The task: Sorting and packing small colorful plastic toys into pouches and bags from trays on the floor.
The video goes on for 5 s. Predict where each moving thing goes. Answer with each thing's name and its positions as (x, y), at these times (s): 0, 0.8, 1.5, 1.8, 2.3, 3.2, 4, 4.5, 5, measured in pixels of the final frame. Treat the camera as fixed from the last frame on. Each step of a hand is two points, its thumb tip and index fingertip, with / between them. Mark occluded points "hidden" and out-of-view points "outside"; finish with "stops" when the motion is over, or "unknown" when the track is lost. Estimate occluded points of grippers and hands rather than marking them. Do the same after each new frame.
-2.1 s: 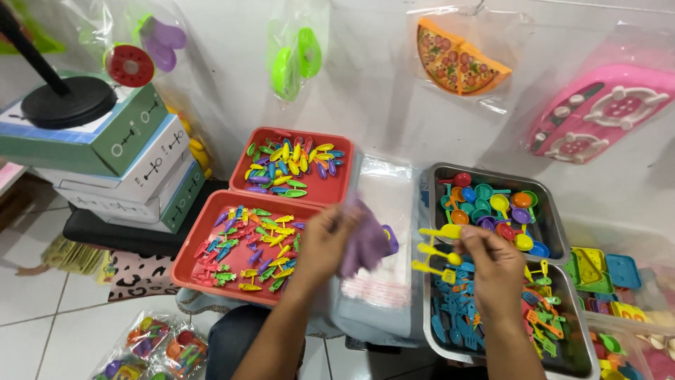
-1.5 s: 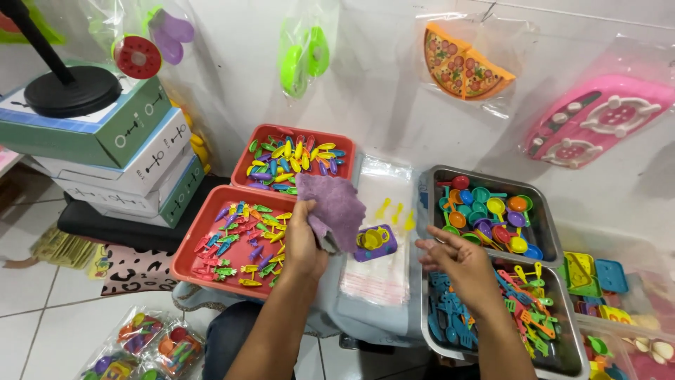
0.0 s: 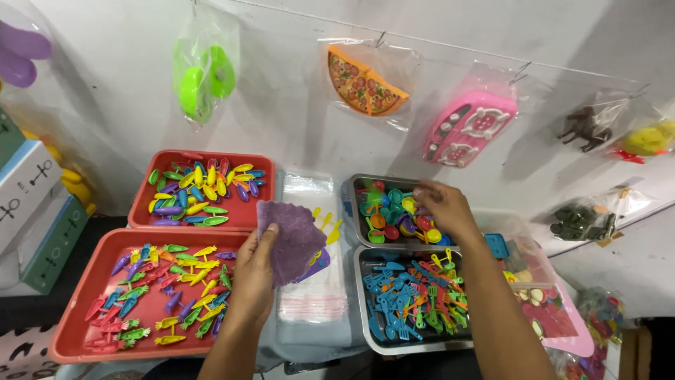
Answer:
purple cloth: (292, 241) (307, 238) (337, 267) (347, 276) (325, 263) (342, 252) (350, 280) (356, 283) (355, 265)
teal toy pan: hidden (325, 239) (341, 251) (355, 269) (321, 249) (349, 249) (350, 249) (358, 244) (354, 251)
left hand: (271, 229)/(287, 226) (293, 233)/(310, 232) (331, 262)/(331, 250) (336, 275)/(342, 256) (309, 256)/(321, 262) (340, 261)/(337, 250) (343, 264)/(334, 280) (348, 265)/(342, 277) (350, 275)/(350, 265)
right hand: (419, 197)/(418, 187) (343, 237)/(340, 224) (358, 265)/(351, 256) (355, 280)/(352, 277) (339, 283)/(332, 264) (351, 265)/(346, 250) (357, 264)/(353, 241) (367, 256)/(364, 234) (361, 258)/(356, 241)

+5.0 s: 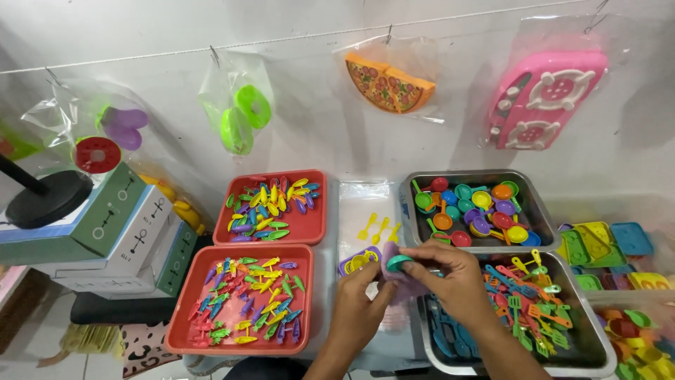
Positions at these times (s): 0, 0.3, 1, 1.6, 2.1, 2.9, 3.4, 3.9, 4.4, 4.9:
purple cloth: (399, 277) (390, 269) (392, 272) (381, 270) (397, 280) (382, 266) (375, 273) (380, 274) (382, 284) (381, 284)
teal toy pan: (399, 262) (390, 260) (390, 260) (381, 255) (398, 278) (374, 254) (366, 266) (375, 259) (381, 269) (382, 268)
left hand: (394, 288)/(393, 277) (388, 279)/(389, 270) (386, 274)/(387, 283) (375, 268)/(375, 274) (387, 282)/(384, 274) (370, 262)/(382, 261) (368, 264)/(378, 252) (375, 267)/(379, 271) (380, 273)/(387, 261) (377, 272)/(386, 255)
right hand: (407, 268)/(402, 251) (402, 275)/(395, 253) (398, 276)/(400, 259) (400, 276)/(395, 255) (406, 279)/(401, 274) (402, 291)/(398, 284) (395, 286)/(395, 278) (402, 295)/(400, 288) (398, 310)/(400, 318) (394, 310)/(398, 328)

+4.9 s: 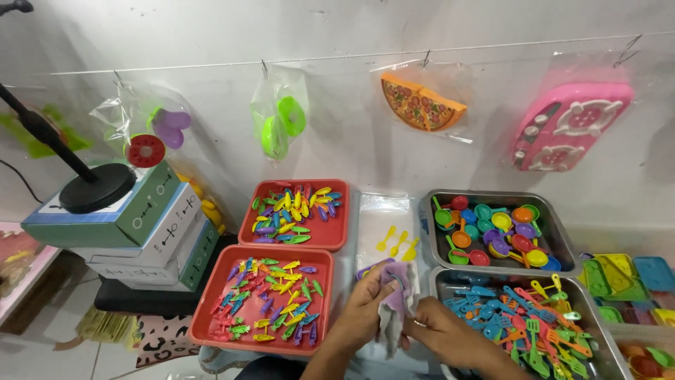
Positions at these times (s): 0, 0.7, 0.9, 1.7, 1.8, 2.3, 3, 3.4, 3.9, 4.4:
purple cloth: (394, 296) (393, 279) (388, 282) (392, 283) (401, 287) (405, 296) (406, 297) (335, 254) (364, 278) (416, 276)
teal toy pan: (397, 281) (383, 261) (381, 264) (380, 267) (388, 270) (401, 273) (422, 269) (407, 293) hidden hidden
left hand: (393, 283)/(402, 268) (385, 269)/(394, 265) (380, 269)/(391, 263) (386, 275)/(393, 278) (391, 278)/(400, 279) (406, 287)/(413, 286) (395, 295)/(404, 284) (335, 249)/(331, 239) (371, 276)/(361, 265) (389, 286)/(370, 261)
right hand: (406, 323)/(409, 342) (411, 306)/(401, 304) (405, 298)/(397, 306) (415, 297)/(406, 292) (420, 303)/(408, 285) (419, 311)/(415, 312) (437, 271)/(435, 256) (423, 290)/(421, 280) (397, 305)/(400, 260) (431, 283)/(425, 265)

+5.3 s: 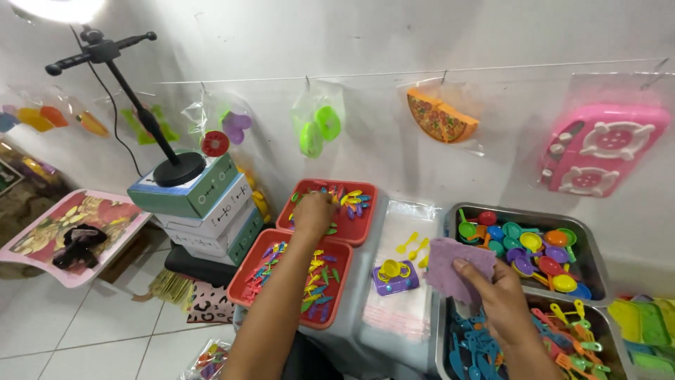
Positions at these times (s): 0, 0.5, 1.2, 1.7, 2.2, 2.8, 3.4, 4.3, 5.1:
purple cloth: (458, 269) (469, 259) (428, 278) (430, 273) (425, 272) (431, 276) (441, 264) (430, 269) (441, 278)
yellow toy food piece: hidden (409, 249) hidden hidden hidden hidden (413, 268) (415, 268) (418, 274)
left hand: (332, 205)/(328, 205) (405, 254)/(406, 250) (408, 277)/(408, 293) (406, 277)/(408, 290) (403, 274)/(405, 289) (405, 276)/(410, 291) (409, 279)/(418, 269) (407, 275)/(407, 261) (401, 278)/(401, 271)
right hand: (464, 265)/(461, 258) (461, 261)/(470, 254) (432, 299)/(434, 276) (433, 290)/(438, 282) (427, 294)/(433, 286) (426, 291)/(433, 283) (449, 271)/(445, 266) (431, 289)/(428, 271) (441, 288)/(438, 275)

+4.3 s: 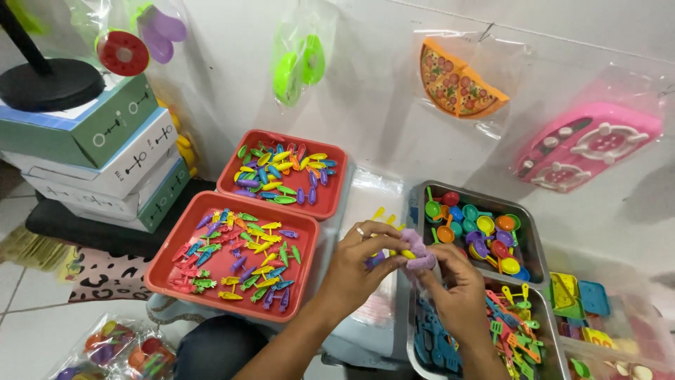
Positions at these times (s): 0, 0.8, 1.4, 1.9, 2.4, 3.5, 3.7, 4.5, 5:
purple cloth: (418, 253) (420, 260) (417, 261) (415, 263) (417, 275) (420, 270) (423, 260) (463, 242) (451, 247)
yellow toy food piece: (407, 253) (405, 256) (409, 240) (401, 238) (402, 255) (399, 257) (399, 245) (353, 220) (353, 220)
left hand: (403, 264)/(407, 248) (400, 269)/(403, 262) (399, 260)/(398, 251) (400, 260)/(400, 237) (402, 269)/(409, 253) (407, 271)/(408, 252) (400, 259)/(402, 239) (349, 252)/(353, 234) (261, 249)/(258, 230)
right hand: (417, 275)/(415, 255) (420, 271)/(417, 256) (420, 266)/(415, 250) (414, 268)/(412, 249) (410, 273)/(407, 261) (411, 269)/(410, 263) (433, 254)/(428, 245) (483, 239)/(474, 229) (471, 237)/(465, 230)

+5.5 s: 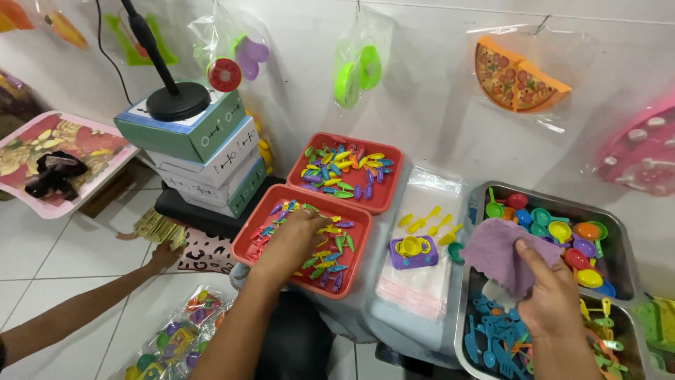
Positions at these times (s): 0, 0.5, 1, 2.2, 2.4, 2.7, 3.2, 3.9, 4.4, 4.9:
purple cloth: (504, 254) (503, 255) (508, 254) (472, 271) (468, 273) (467, 270) (475, 254) (458, 250) (458, 252) (466, 254)
yellow toy food piece: hidden hidden (375, 231) (453, 256) (453, 258) (450, 256) (444, 252) (440, 257) (442, 262) (443, 238)
left hand: (325, 238)/(328, 225) (318, 230)/(323, 218) (372, 239)/(373, 227) (441, 259)/(445, 249) (441, 259)/(444, 252) (444, 263)/(443, 256) (441, 251)/(441, 247) (441, 249)/(446, 247) (442, 252)/(444, 252) (437, 243)/(443, 237)
right hand: (526, 247)/(523, 237) (524, 249)/(518, 240) (526, 248)/(522, 238) (459, 271)/(460, 259) (454, 269)/(458, 262) (453, 271)/(454, 259) (468, 263)/(471, 249) (452, 266)/(455, 244) (451, 265)/(456, 246) (453, 272)/(455, 252)

